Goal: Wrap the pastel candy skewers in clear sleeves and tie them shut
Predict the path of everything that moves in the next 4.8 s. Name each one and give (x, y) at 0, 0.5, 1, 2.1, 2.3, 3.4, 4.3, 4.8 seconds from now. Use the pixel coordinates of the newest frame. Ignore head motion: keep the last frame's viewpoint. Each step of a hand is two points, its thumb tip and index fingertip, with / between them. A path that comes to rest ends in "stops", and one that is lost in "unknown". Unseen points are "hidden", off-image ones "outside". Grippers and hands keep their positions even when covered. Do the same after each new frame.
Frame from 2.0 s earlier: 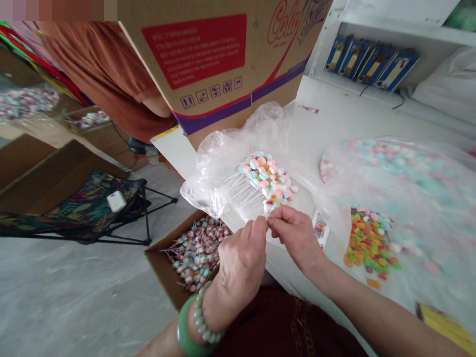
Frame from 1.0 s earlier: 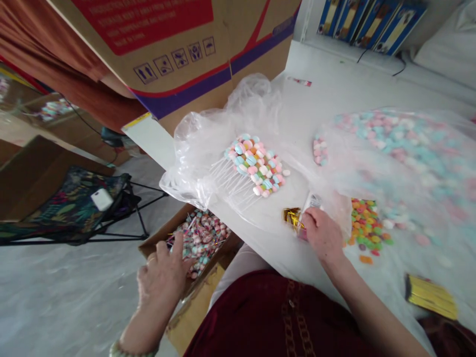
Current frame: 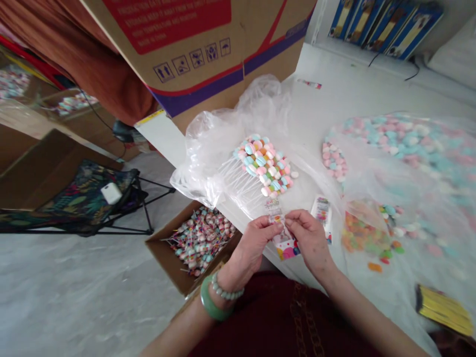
pastel candy skewer: hidden (270, 189) (287, 199) (288, 190) (277, 195) (275, 196) (295, 215) (291, 216)
clear printed sleeve: (282, 234) (225, 225) (249, 221) (268, 218) (267, 216) (273, 216) (263, 198) (259, 196)
left hand: (287, 226)/(287, 223) (233, 212)/(231, 216) (252, 214)/(253, 215) (290, 218)/(285, 221) (284, 212)/(278, 220) (276, 206)/(280, 211) (255, 192)/(268, 196) (252, 190)/(264, 197)
right hand: (286, 220)/(285, 223) (251, 196)/(255, 199) (286, 227)/(290, 231) (289, 221)/(293, 228) (283, 224)/(288, 229) (287, 221)/(290, 226) (321, 239)/(314, 242) (318, 239)/(312, 241)

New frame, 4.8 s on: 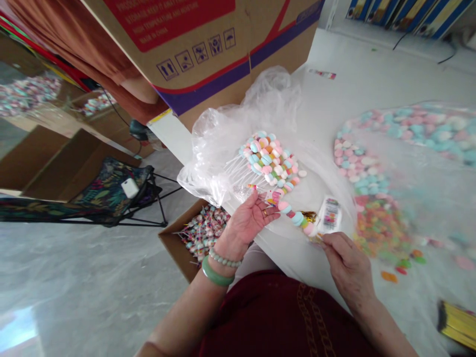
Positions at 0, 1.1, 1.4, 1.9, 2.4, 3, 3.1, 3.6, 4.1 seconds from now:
pastel candy skewer: (297, 217) (290, 219) (286, 212) (282, 210) (278, 212) (272, 207) (271, 206) (272, 208) (271, 203)
clear printed sleeve: (264, 195) (268, 204) (277, 202) (270, 195) (269, 199) (260, 195) (259, 192) (260, 193) (264, 191)
left hand: (256, 190)/(269, 197) (274, 199)/(282, 205) (284, 202)/(290, 209) (270, 190)/(276, 193) (270, 193)/(280, 200) (269, 194)/(268, 190) (266, 190)/(268, 188) (266, 188)/(268, 187) (274, 190)/(273, 192)
right hand: (325, 244)/(319, 245) (311, 245)/(311, 250) (297, 239)/(300, 243) (302, 236)/(299, 240) (293, 238)/(293, 242) (286, 232)/(288, 235) (287, 232)/(288, 235) (286, 237)/(283, 241) (286, 228)/(286, 235)

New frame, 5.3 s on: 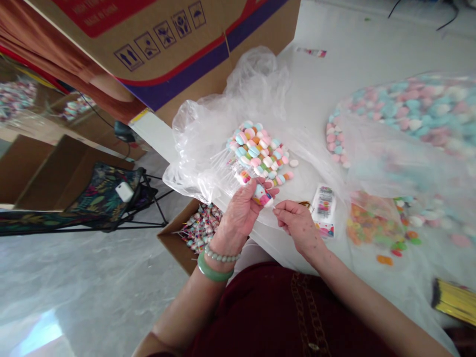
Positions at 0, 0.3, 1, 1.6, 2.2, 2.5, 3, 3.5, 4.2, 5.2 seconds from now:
pastel candy skewer: (255, 188) (259, 187) (251, 194) (252, 209) (285, 200) (283, 195) (307, 204) (307, 205) (326, 247) (268, 235)
clear printed sleeve: (254, 186) (258, 186) (251, 194) (252, 209) (285, 200) (283, 195) (307, 204) (307, 205) (324, 247) (268, 235)
gold twist tie: hidden hidden hidden hidden (307, 217) (312, 221) (291, 217) (295, 221) (297, 244) (283, 215)
left hand: (257, 180)/(262, 182) (265, 184)/(273, 189) (269, 195)/(272, 199) (271, 227)/(273, 232) (277, 218)/(274, 229) (279, 213)/(277, 223) (296, 220)/(290, 229) (294, 217)/(290, 228) (297, 251)/(291, 261) (262, 214)/(282, 219)
right hand: (273, 210)/(275, 217) (274, 207)/(274, 215) (278, 217)/(271, 210) (276, 227)/(277, 225) (310, 219)/(307, 221) (318, 226)/(315, 231) (299, 231)/(304, 236) (301, 226)/(302, 233) (296, 252)/(294, 249) (284, 223)/(282, 228)

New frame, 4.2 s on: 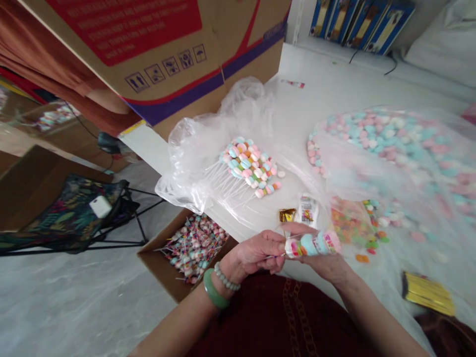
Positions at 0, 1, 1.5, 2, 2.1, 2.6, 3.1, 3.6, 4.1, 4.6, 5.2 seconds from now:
pastel candy skewer: (311, 245) (260, 238) (249, 258) (163, 238) hidden hidden hidden hidden hidden hidden hidden
clear printed sleeve: (309, 245) (260, 238) (253, 260) hidden hidden hidden hidden hidden hidden hidden hidden
gold twist tie: (286, 244) (274, 219) (259, 260) hidden hidden hidden hidden hidden hidden hidden hidden
clear printed sleeve: (307, 210) (307, 210) (307, 210) (305, 218) (306, 219) (302, 219) (238, 215) (238, 227) (232, 200) (237, 183) (259, 206)
pink and orange pastel candy skewer: (269, 188) (269, 188) (269, 188) (269, 188) (269, 188) (269, 188) (269, 188) (267, 189) (286, 195) stops
blue and green pastel candy skewer: hidden hidden hidden hidden hidden hidden hidden hidden (265, 181) (259, 202) (261, 204)
left hand: (286, 249)/(282, 261) (255, 218)/(273, 223) (247, 271)/(253, 265) (187, 247)/(187, 238) (209, 236)/(212, 229) (297, 230)/(296, 222) (254, 212)/(253, 223) (248, 217)/(250, 222) (243, 200)/(243, 196) (249, 185)/(245, 186) (266, 215)/(264, 223)
right hand: (286, 251)/(284, 249) (274, 226)/(273, 231) (259, 258)/(259, 269) (312, 215)/(317, 210) (317, 214)/(318, 211) (311, 218)/(309, 216) (289, 206)/(289, 213) (259, 209)/(258, 213) (275, 209)/(274, 210) (274, 205)/(277, 209) (272, 209)/(274, 211)

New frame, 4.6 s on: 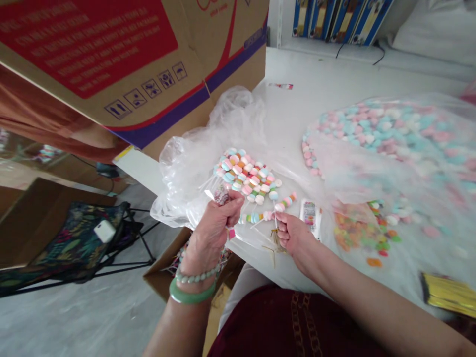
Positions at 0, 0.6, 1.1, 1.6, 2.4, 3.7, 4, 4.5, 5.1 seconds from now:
clear printed sleeve: (225, 208) (254, 225) hidden hidden hidden (257, 291) (265, 279) (264, 282) (302, 295)
pink and orange pastel candy skewer: (285, 203) (285, 205) (308, 207) (315, 214) (328, 224) (280, 274) (279, 265) (286, 270) (303, 257)
blue and green pastel candy skewer: (257, 217) (260, 217) hidden hidden hidden (258, 228) stops
left hand: (244, 200)/(240, 202) (266, 228)/(265, 236) (283, 185)/(283, 188) (277, 182)/(278, 183) (291, 184)/(289, 180) (272, 273)/(269, 261) (272, 258)/(271, 249) (273, 260)/(270, 248) (297, 268)/(296, 259)
right hand: (274, 216)/(278, 220) (272, 220)/(275, 223) (312, 227)/(315, 237) (324, 237)/(325, 248) (338, 247)/(337, 257) (299, 304)/(293, 306) (296, 293)/(292, 299) (302, 294)/(304, 304) (306, 292)/(307, 294)

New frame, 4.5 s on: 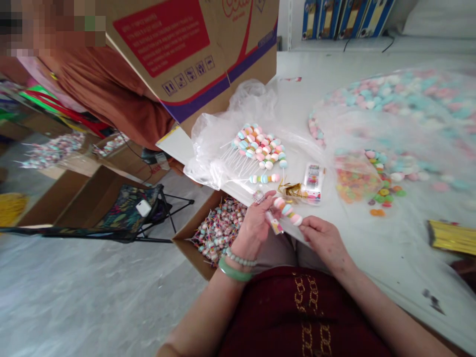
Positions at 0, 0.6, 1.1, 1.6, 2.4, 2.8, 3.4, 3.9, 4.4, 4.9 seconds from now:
clear printed sleeve: (268, 211) (296, 210) (277, 206) (284, 200) (283, 204) (280, 203) (287, 207) (285, 208) (280, 203) (259, 193)
pink and orange pastel candy skewer: (288, 211) (302, 192) (283, 197) (297, 185) (286, 181) (281, 183) (287, 185) (285, 187) (294, 181) (286, 202)
left hand: (276, 197)/(274, 193) (293, 191)/(294, 189) (290, 197)/(285, 204) (292, 198)/(286, 204) (274, 188)/(278, 192) (267, 189)/(275, 188) (287, 195)/(286, 194) (272, 193)/(274, 190) (273, 194)/(274, 196) (254, 187)/(255, 192)
right hand: (301, 226)/(303, 234) (302, 213)/(303, 218) (298, 217)/(294, 217) (302, 208)/(299, 209) (294, 203)/(295, 207) (294, 203)/(296, 206) (296, 204)/(298, 207) (295, 206)/(296, 207) (304, 204)/(303, 207) (304, 217)/(299, 221)

